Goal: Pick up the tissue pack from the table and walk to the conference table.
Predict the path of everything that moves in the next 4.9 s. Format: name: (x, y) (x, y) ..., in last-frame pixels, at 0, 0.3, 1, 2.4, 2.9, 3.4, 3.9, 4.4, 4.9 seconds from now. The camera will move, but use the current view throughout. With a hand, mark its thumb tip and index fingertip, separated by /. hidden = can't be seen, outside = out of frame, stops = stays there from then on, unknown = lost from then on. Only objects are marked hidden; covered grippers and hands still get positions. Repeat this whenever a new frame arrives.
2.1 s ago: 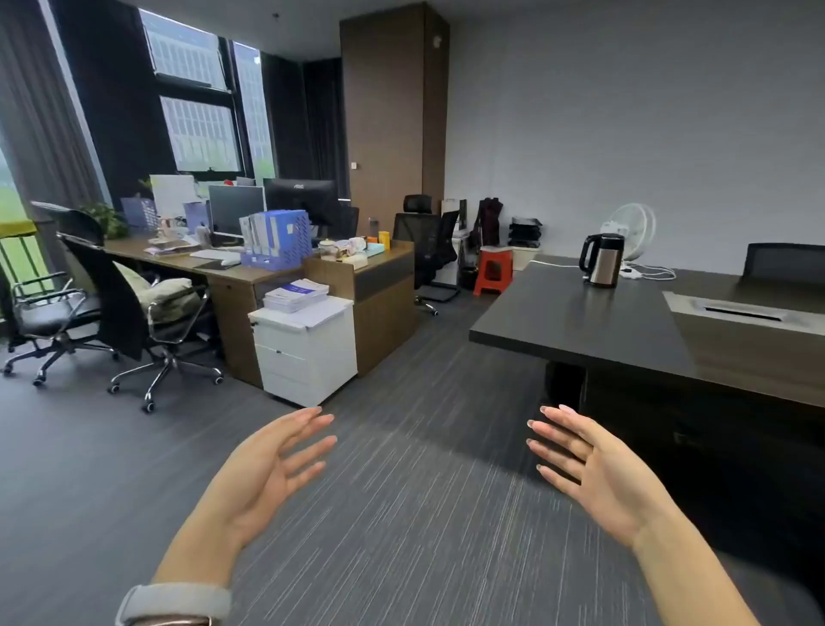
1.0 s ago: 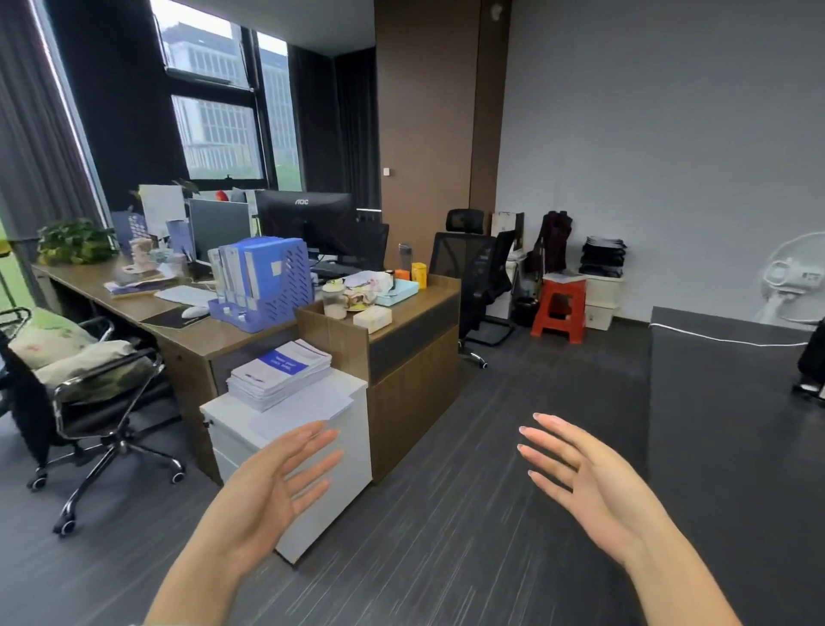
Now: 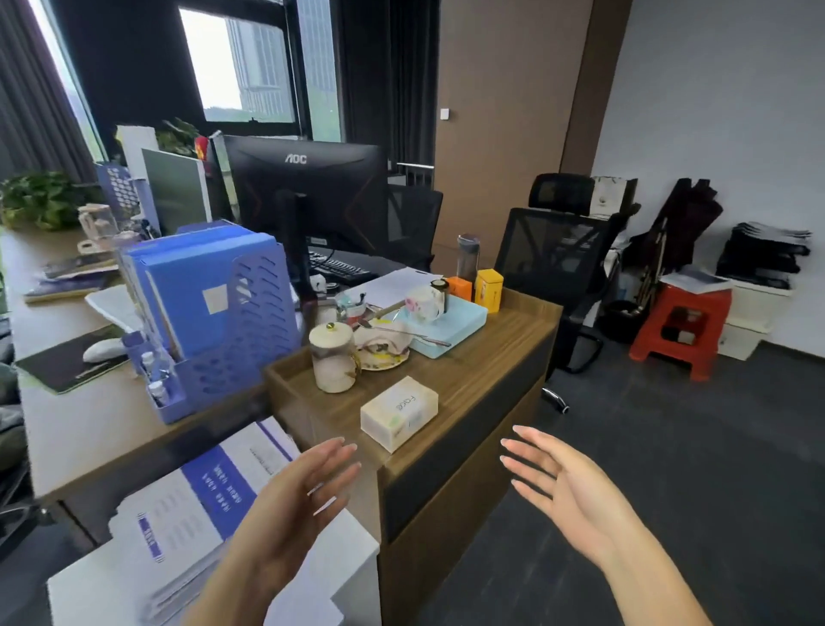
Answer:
left hand: (332, 443)/(348, 439) (361, 395)/(361, 393) (375, 389)/(386, 399) unknown
right hand: (530, 435)/(512, 428) (455, 362)/(449, 365) (415, 378)/(417, 388) unknown

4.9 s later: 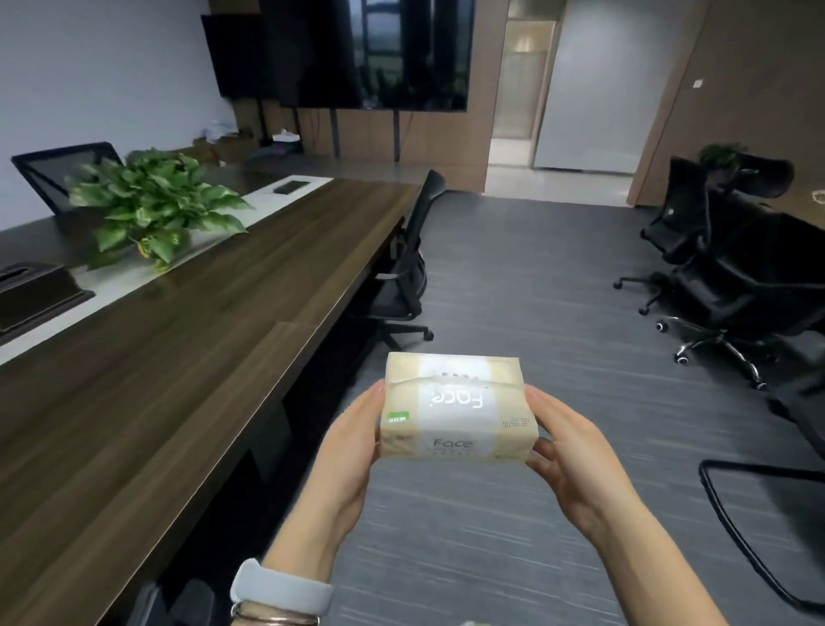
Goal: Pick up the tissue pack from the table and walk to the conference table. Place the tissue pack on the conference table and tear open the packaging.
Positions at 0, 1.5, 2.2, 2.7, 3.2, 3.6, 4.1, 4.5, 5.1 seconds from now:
cream soft tissue pack: (456, 407) (165, 327) (160, 343) (158, 347) (157, 348) (157, 350) (158, 346) (158, 345) (160, 336)
left hand: (399, 385)/(431, 390) (128, 302)/(129, 306) (157, 315)/(133, 314) (156, 317)/(124, 325) (156, 319)/(128, 319) (156, 319)/(116, 331) (152, 315)/(128, 323) stops
right hand: (523, 389)/(500, 379) (170, 278)/(161, 286) (158, 306)/(146, 310) (148, 309)/(135, 314) (154, 327)/(151, 321) (190, 327)/(158, 320) (169, 315)/(132, 311) (162, 312)/(125, 308) (178, 304)/(157, 296)

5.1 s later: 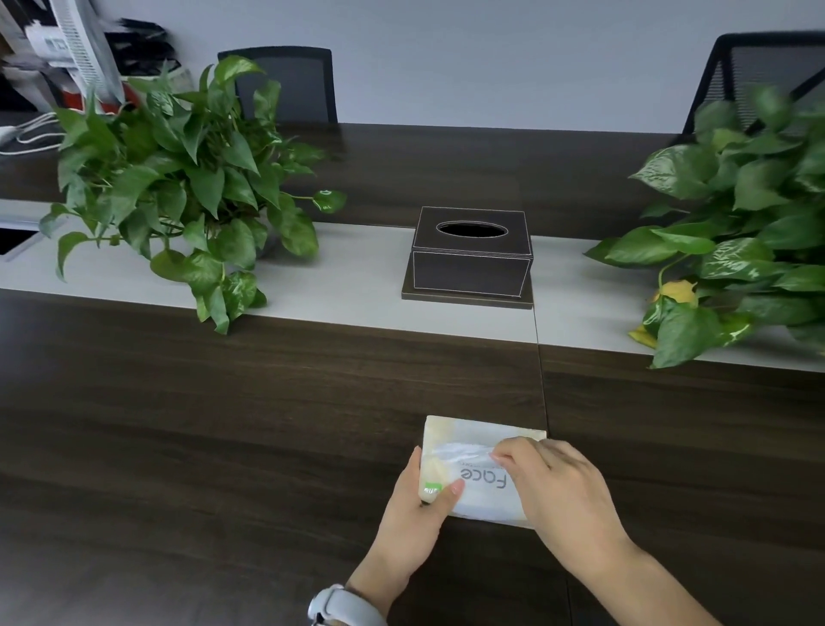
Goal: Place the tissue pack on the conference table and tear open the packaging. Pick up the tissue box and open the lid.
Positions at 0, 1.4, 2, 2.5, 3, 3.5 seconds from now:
dark brown leather tissue box: (472, 250) (472, 250) (473, 252) (473, 201) (303, 475) (265, 620)
left hand: (466, 479)/(448, 441) (404, 306)/(399, 306) (424, 279)/(427, 267) (403, 231)/(386, 186) (147, 499)/(167, 423) outside/(173, 586)
right hand: (513, 519)/(500, 479) (559, 309)/(549, 315) (491, 286)/(505, 267) (510, 226)/(525, 207) (354, 458)/(425, 366) outside/(366, 492)

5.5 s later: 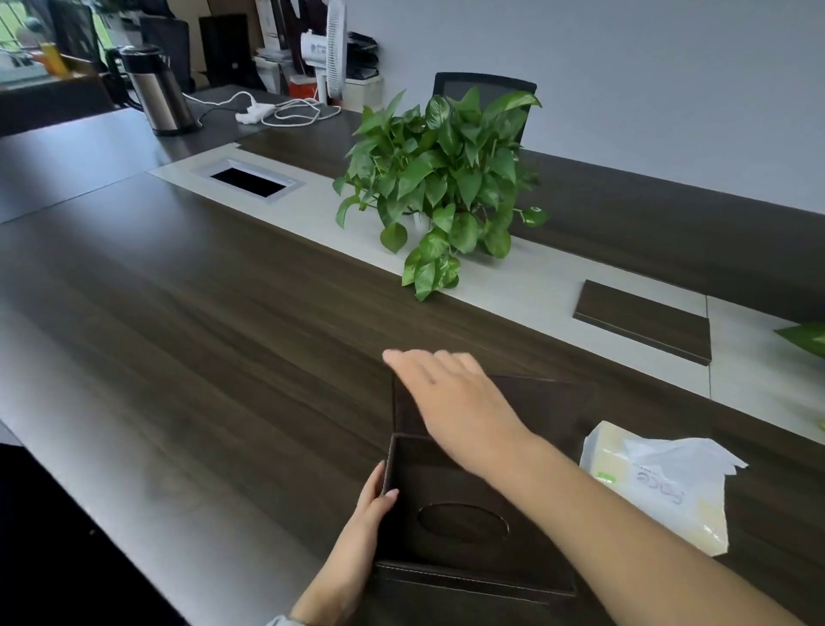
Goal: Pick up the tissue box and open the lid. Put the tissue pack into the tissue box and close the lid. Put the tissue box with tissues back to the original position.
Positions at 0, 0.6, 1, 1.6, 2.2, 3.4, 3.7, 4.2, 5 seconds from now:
cream soft tissue pack: (660, 484) (660, 484) (660, 484) (644, 483) (721, 455) (486, 531) (486, 531) (523, 472) (571, 396)
dark brown leather tissue box: (474, 506) (479, 492) (465, 495) (467, 495) (476, 498) (487, 502) (493, 515) (482, 518) (559, 433)
left hand: (401, 483)/(397, 451) (402, 421)/(409, 452) (402, 421)/(419, 443) (405, 428)/(414, 455) (408, 428)/(424, 448) (397, 440)/(432, 439) (415, 458)/(401, 429) (415, 472)/(392, 432) (479, 412)/(482, 404)
right hand: (429, 380)/(386, 347) (496, 402)/(492, 356) (719, 566)/(769, 491) (672, 553)/(694, 454) (727, 532)/(712, 416) (593, 430)/(574, 442) (593, 442)/(547, 439) (543, 498)/(552, 459) (611, 482)/(640, 441)

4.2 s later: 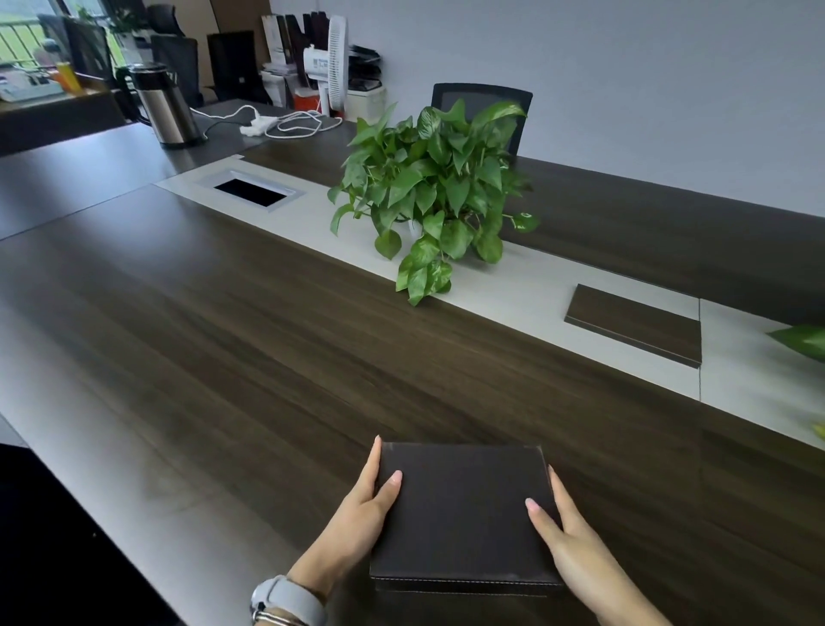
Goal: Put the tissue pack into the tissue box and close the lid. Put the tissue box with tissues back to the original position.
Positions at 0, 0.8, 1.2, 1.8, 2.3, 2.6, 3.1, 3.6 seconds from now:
cream soft tissue pack: (496, 468) (546, 395) (547, 430) (514, 421) (545, 421) (545, 429) (677, 327) (678, 261)
dark brown leather tissue box: (464, 516) (540, 432) (538, 450) (537, 451) (540, 453) (537, 450) (652, 364) (656, 294)
left hand: (400, 470)/(380, 433) (462, 412)/(466, 404) (460, 440)/(465, 422) (462, 441)/(466, 420) (465, 437)/(463, 411) (470, 432)/(468, 415) (584, 331)/(574, 327) (607, 268)/(611, 265)
right hand: (524, 497)/(535, 459) (590, 480)/(619, 441) (571, 457)/(609, 430) (513, 423)/(517, 422) (566, 394)/(570, 382) (604, 460)/(607, 470) (668, 406)/(710, 371) (673, 317)/(703, 291)

